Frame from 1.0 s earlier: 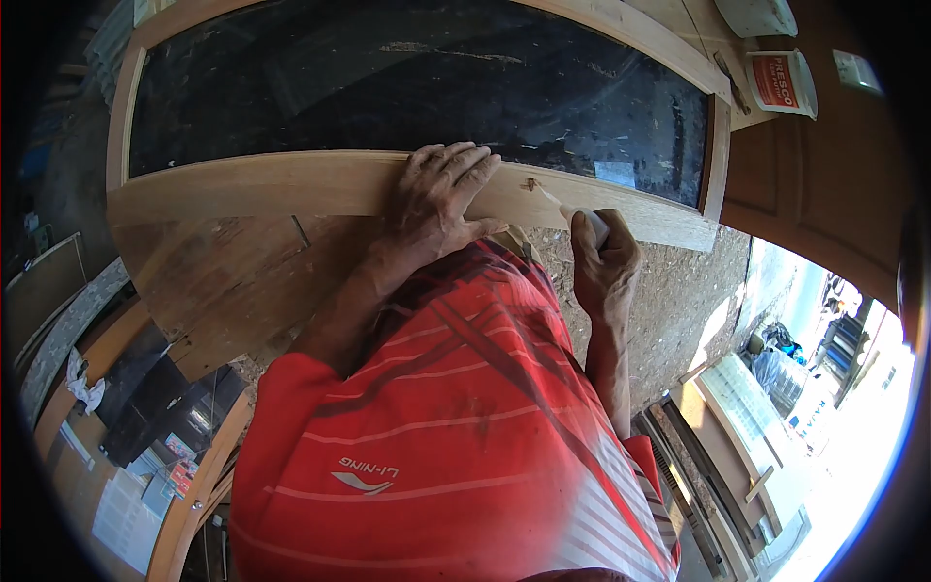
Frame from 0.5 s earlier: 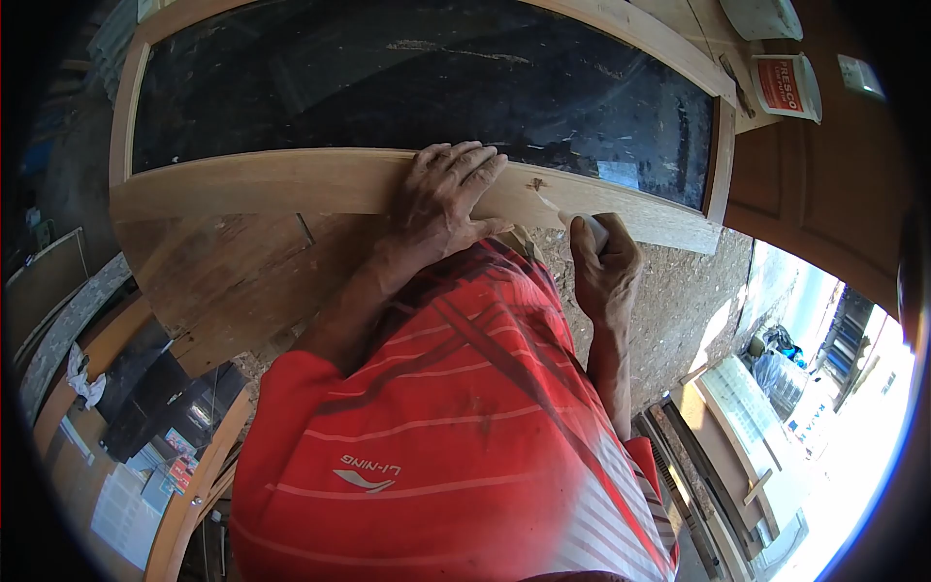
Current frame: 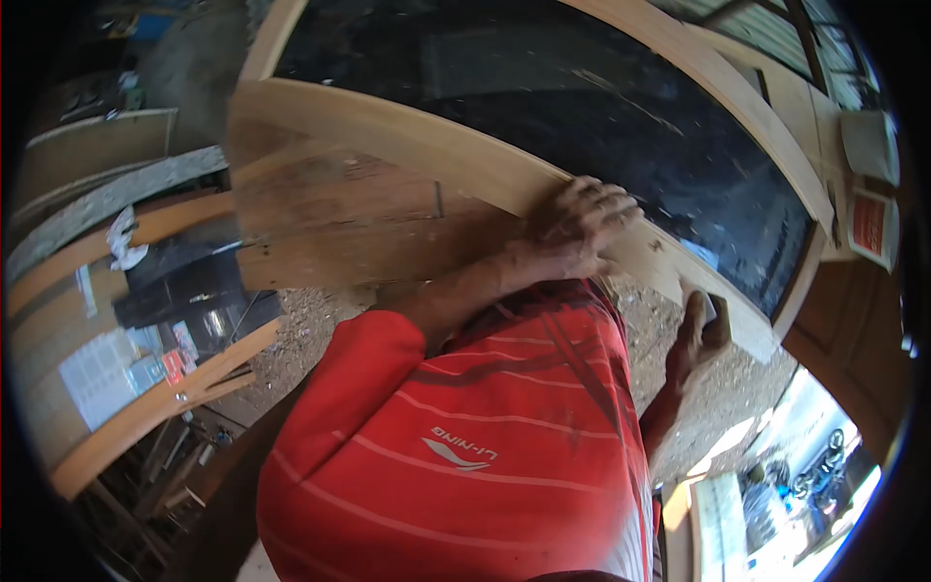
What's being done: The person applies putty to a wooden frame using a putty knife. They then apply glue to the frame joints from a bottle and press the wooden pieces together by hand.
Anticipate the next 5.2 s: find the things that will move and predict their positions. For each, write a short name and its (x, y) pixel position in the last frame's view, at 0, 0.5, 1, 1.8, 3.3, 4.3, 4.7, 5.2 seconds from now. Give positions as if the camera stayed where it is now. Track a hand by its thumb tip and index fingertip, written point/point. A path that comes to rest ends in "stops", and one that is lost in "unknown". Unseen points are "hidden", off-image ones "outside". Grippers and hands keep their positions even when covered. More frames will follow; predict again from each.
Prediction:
small white glue bottle with nozzle: (700, 303) (690, 269) (715, 334) (761, 262) (879, 366) (873, 357) (805, 325) (798, 324)
left hand: (618, 272)/(638, 211) (631, 281)/(642, 215) (674, 232)/(668, 185) (610, 243)/(583, 181) (555, 241)/(588, 176) (631, 256)/(638, 182) (806, 341)/(814, 314) (806, 314)/(799, 301)
right hand: (698, 291)/(690, 293) (679, 285)/(686, 270) (704, 341)/(710, 332) (755, 268)/(759, 258) (876, 378)/(878, 364) (869, 367)/(870, 357) (794, 339)/(801, 328) (838, 241)/(850, 228)

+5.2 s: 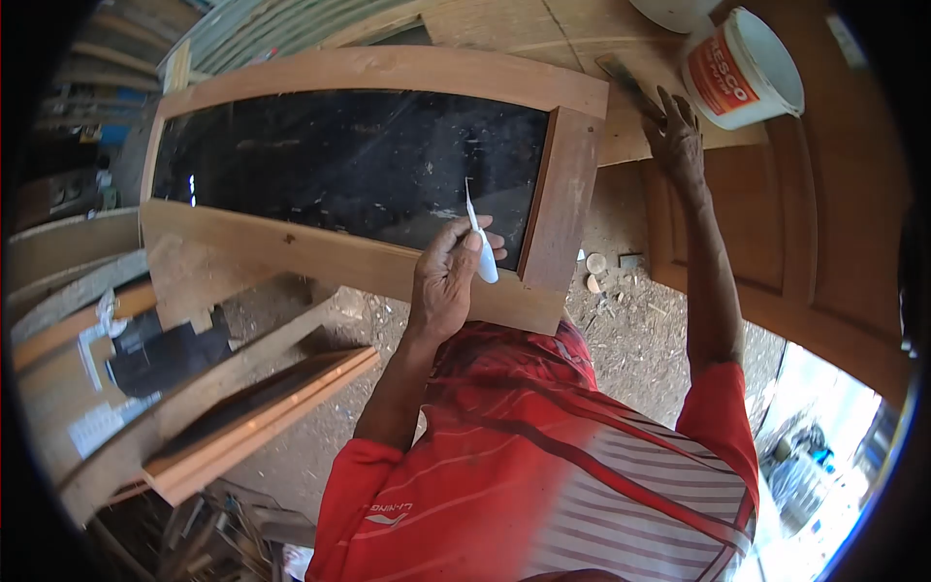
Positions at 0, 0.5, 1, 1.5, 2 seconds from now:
small white glue bottle with nozzle: (484, 256) (575, 293) (642, 231) hidden hidden
putty knife with wooden handle: (633, 89) (705, 123) (676, 102) (681, 136) (673, 118)
left hand: (475, 236)/(487, 224) (575, 292)/(594, 282) (644, 205)/(648, 208) (639, 170)/(640, 169) (637, 175)/(641, 169)
right hand: (650, 118)/(661, 87) (704, 131)/(707, 116) (661, 109)/(668, 109) (665, 150)/(657, 143) (657, 132)/(650, 134)

